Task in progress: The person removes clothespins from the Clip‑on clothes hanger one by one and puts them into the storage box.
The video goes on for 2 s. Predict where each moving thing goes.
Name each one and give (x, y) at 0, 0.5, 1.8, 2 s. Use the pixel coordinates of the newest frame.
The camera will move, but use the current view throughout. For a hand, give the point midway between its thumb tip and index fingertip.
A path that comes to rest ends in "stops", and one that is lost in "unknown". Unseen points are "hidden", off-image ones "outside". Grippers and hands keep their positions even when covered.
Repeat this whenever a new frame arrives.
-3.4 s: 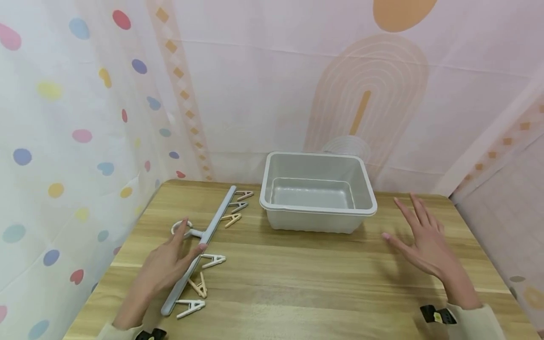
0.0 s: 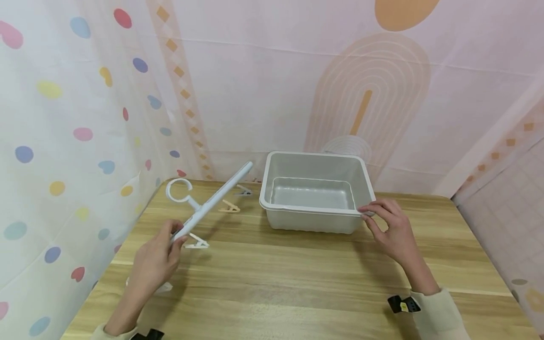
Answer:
pale blue clip-on clothes hanger: (201, 212) (195, 205) (213, 195) (219, 196)
pink clothespin: (252, 182) (252, 173) (275, 164) (284, 167)
gray-blue clothespin: (243, 191) (237, 186) (258, 179) (266, 181)
pale orange clothespin: (230, 207) (224, 201) (238, 193) (245, 195)
left hand: (174, 231) (168, 222) (185, 212) (191, 212)

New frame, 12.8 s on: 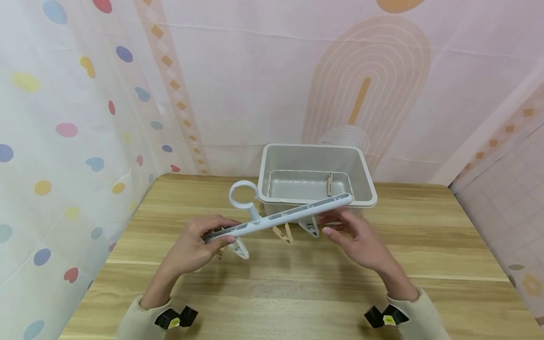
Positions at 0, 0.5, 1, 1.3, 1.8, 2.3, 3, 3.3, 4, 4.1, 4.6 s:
gray-blue clothespin: (311, 228) (311, 226) (312, 227) (314, 226) (320, 223) (323, 222) (323, 223) (323, 221) (322, 218) (322, 218) (331, 224)
right hand: (309, 220) (297, 224) (299, 225) (301, 225) (308, 222) (312, 218) (313, 219) (313, 218) (315, 216) (315, 215) (316, 223)

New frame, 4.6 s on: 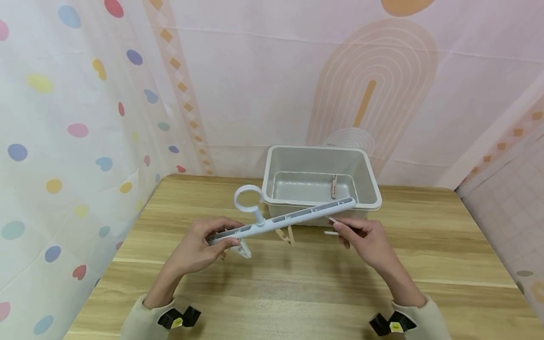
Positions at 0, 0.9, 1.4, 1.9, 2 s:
gray-blue clothespin: (334, 227) (352, 205) (358, 189) (360, 171) (360, 169)
right hand: (320, 225) (339, 209) (345, 192) (347, 176) (347, 173)

